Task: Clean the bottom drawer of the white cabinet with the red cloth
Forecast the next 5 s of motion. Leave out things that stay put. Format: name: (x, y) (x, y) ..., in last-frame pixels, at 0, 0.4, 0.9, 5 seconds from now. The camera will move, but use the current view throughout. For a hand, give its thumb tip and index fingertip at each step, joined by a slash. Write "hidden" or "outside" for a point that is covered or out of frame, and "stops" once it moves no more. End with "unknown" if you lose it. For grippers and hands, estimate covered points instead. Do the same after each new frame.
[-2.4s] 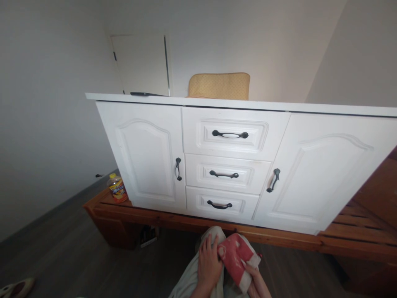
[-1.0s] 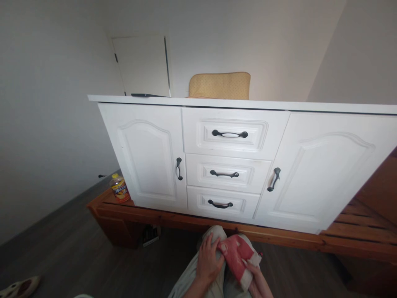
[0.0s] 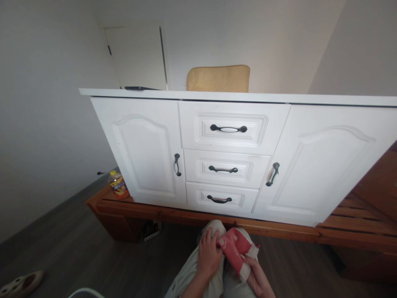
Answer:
red and white cloth: (238, 250) (237, 251) (236, 250) (219, 206)
right hand: (242, 257)/(240, 249) (242, 258)/(239, 251) (242, 258)/(239, 252) (221, 208)/(220, 208)

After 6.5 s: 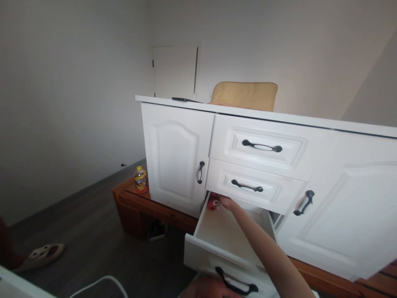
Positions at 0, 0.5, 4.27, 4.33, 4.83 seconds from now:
red and white cloth: hidden (203, 232) hidden outside (279, 226)
white drawer with black handle: (236, 272) (236, 272) (238, 217) stops

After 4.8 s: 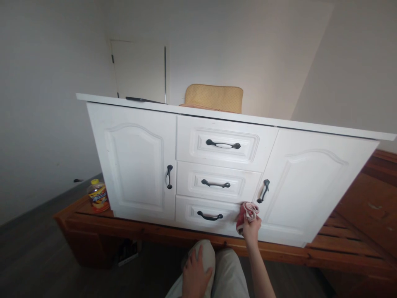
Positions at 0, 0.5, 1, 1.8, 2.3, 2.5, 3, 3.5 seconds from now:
red and white cloth: (247, 215) (185, 203) (191, 223) (239, 221) (229, 270) (229, 272) (226, 270) (226, 269)
left hand: (206, 268)/(200, 245) (199, 266)/(201, 251) (203, 265)/(199, 250) (206, 264)/(200, 245) (207, 262)/(200, 246) (206, 263)/(200, 247) (201, 263)/(199, 248) (207, 227)/(209, 220)
right hand: (243, 212)/(246, 209) (184, 208)/(180, 199) (194, 229)/(187, 222) (238, 224)/(238, 219) (241, 274)/(237, 268) (236, 272)/(232, 267) (234, 272)/(231, 265) (232, 276)/(230, 270)

